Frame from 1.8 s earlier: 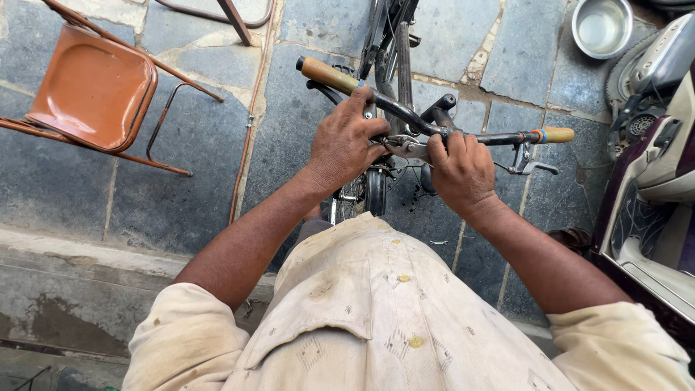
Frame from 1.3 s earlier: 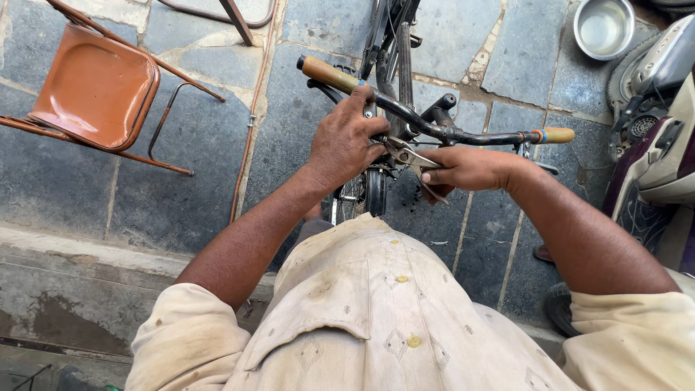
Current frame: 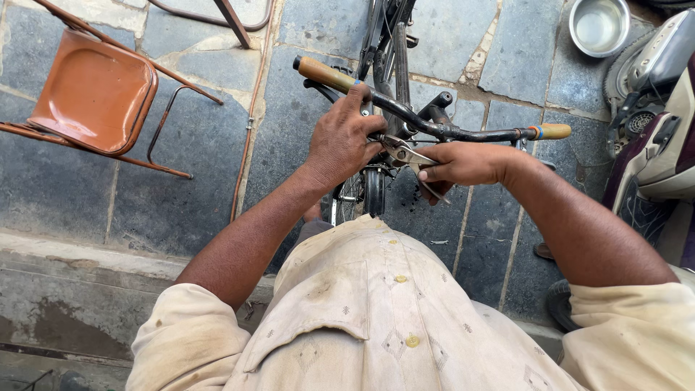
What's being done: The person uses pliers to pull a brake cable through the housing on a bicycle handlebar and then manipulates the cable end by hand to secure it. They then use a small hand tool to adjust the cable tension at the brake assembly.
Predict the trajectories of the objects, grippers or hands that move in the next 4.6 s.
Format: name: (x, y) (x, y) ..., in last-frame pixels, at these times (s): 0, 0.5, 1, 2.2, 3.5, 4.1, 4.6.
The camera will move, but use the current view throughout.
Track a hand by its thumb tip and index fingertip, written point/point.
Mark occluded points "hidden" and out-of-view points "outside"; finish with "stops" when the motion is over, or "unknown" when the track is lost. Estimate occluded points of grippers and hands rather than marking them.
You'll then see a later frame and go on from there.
metal pliers: (413, 159) (414, 157) (420, 149) (409, 154) (320, 139) (325, 136) (417, 163)
left hand: (384, 151)/(378, 132) (387, 151)/(379, 132) (385, 153)/(379, 130) (388, 152)/(381, 136) (343, 132)/(346, 127) (343, 127)/(343, 137) (365, 144)/(364, 134)
right hand: (419, 170)/(408, 169) (410, 170)/(423, 184) (422, 172)/(425, 170) (414, 175)/(423, 177) (381, 134)/(383, 126) (388, 147)/(393, 139) (412, 186)/(414, 189)

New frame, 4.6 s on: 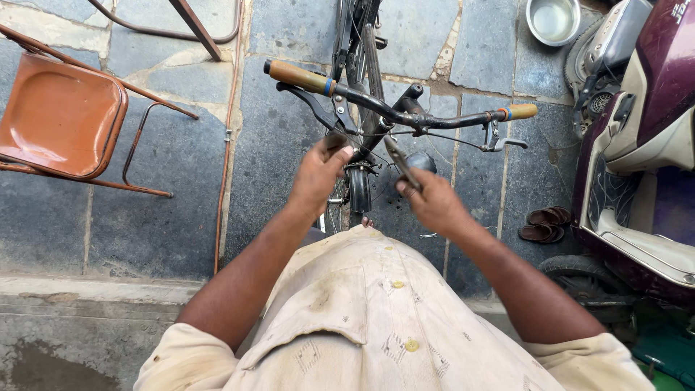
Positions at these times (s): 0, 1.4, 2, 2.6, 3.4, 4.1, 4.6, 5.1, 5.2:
metal pliers: (402, 165) (389, 157) (388, 157) (393, 156) (384, 149) (394, 156) (384, 150) (345, 185) (329, 186)
left hand: (349, 152)/(347, 142) (361, 157)/(356, 156) (363, 161)/(362, 152) (366, 159)/(362, 157) (367, 160)/(363, 148) (370, 160)/(365, 159) (373, 164)/(367, 157) (342, 177)/(350, 175) (326, 168)/(336, 172)
right hand: (399, 188)/(402, 190) (402, 169)/(394, 175) (414, 170)/(410, 157) (406, 165)/(391, 167) (405, 160)/(402, 139) (405, 163)/(390, 168) (407, 157)/(408, 142) (366, 210)/(368, 179) (356, 194)/(358, 169)

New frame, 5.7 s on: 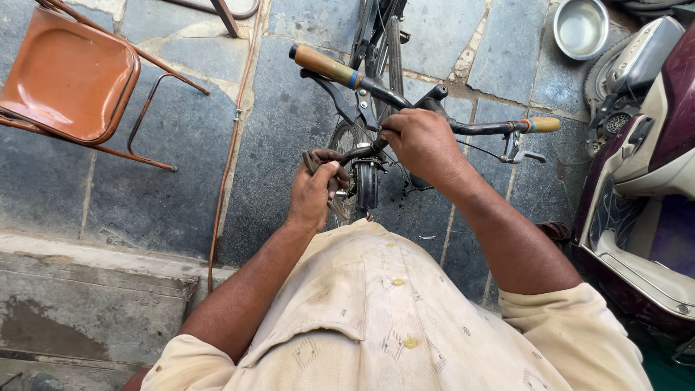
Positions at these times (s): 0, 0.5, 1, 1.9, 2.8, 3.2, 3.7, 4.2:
metal pliers: (312, 166) (331, 149) (334, 129) (335, 126) stops
left hand: (332, 166)/(337, 158) (356, 147)/(361, 138) (362, 124)/(361, 128) (361, 129)/(358, 128) stops

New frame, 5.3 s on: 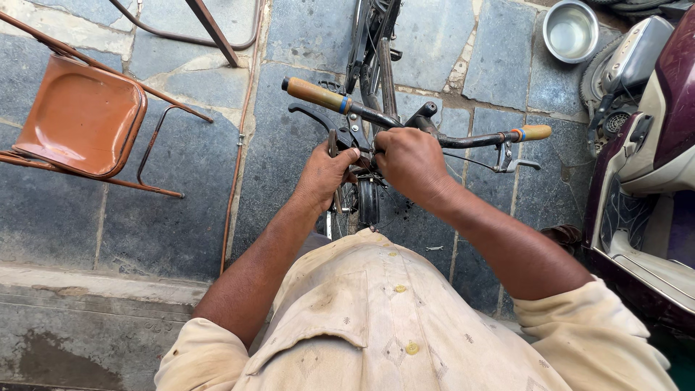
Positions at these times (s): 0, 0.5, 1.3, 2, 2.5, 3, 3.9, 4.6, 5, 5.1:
metal pliers: (332, 146) (332, 144) (332, 144) (332, 144) (335, 142) (336, 141) (329, 152) (371, 176) (399, 202) (420, 224)
thin steel brake cable: hidden hidden hidden hidden hidden hidden hidden (371, 139) (428, 204) (436, 216)
small metal cable adjuster barrel: (371, 150) (372, 149) (372, 149) (374, 150) (379, 150) (375, 153) (396, 157) (407, 188) (519, 262) (538, 284)
left hand: (356, 152)/(355, 149) (355, 151)/(354, 149) (356, 150)/(355, 149) (356, 150)/(355, 148) (358, 148)/(359, 147) (360, 148)/(357, 146) (356, 154)/(354, 150) (394, 183)/(392, 180) (419, 213)/(408, 218) (436, 239)/(430, 234)
right hand: (380, 157)/(384, 152) (379, 155)/(385, 148) (381, 156)/(385, 149) (379, 157)/(382, 154) (386, 155)/(392, 144) (378, 161)/(377, 159) (397, 161)/(399, 153) (408, 192)/(405, 182) (513, 263)/(512, 254) (534, 288)/(534, 280)

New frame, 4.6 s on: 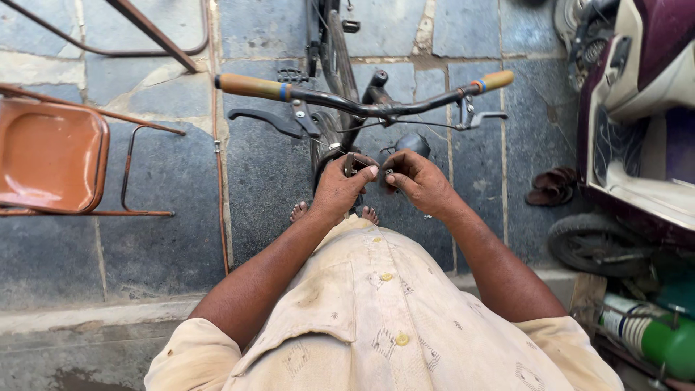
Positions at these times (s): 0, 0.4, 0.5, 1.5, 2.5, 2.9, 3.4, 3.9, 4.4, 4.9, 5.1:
metal pliers: (350, 166) (382, 188) (404, 208) (535, 265) (523, 259) (516, 246) (528, 299) (530, 261) (407, 179) (280, 144) (270, 141)
thin steel brake cable: (345, 129) (416, 185) (427, 196) (494, 230) (485, 211) (474, 213) (489, 186) (478, 195) (467, 201) (365, 128) hidden
small metal cable adjuster barrel: (389, 173) (515, 231) (538, 250) (599, 322) (611, 307) (580, 290) (594, 291) (577, 292) hidden hidden hidden
left hand: (374, 170)/(372, 167) (404, 197)/(394, 203) (422, 221)/(416, 217) (555, 287)/(552, 274) (548, 270)/(542, 259) (539, 261)/(533, 248) (538, 303)/(569, 289) (556, 291)/(568, 279) (434, 190)/(443, 187) (321, 128)/(324, 123) (318, 130)/(317, 121)
right hand: (390, 177)/(386, 167) (509, 233)/(507, 223) (533, 255)/(533, 247) (589, 322)/(602, 316) (605, 307)/(621, 303) (588, 299)/(590, 289) (606, 300)/(601, 292) (592, 296)/(595, 298) (674, 317)/(680, 316) (617, 227)/(629, 225) (434, 167)/(440, 151)

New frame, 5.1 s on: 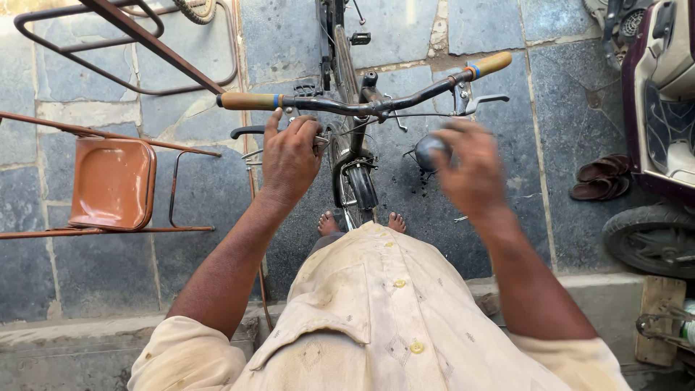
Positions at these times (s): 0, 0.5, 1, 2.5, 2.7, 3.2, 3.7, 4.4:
metal pliers: (277, 154) (264, 155) (257, 152) (255, 151) stops
left hand: (320, 138)/(317, 129) (319, 144)/(301, 115) (302, 147)/(286, 125) (308, 143)/(289, 127) stops
right hand: (436, 156)/(439, 139) (325, 139)/(324, 131) (323, 139)/(326, 133) (323, 127)/(328, 130) (323, 132)/(329, 130) (325, 124)/(334, 129) (324, 129)/(329, 130) (326, 126)/(336, 142)

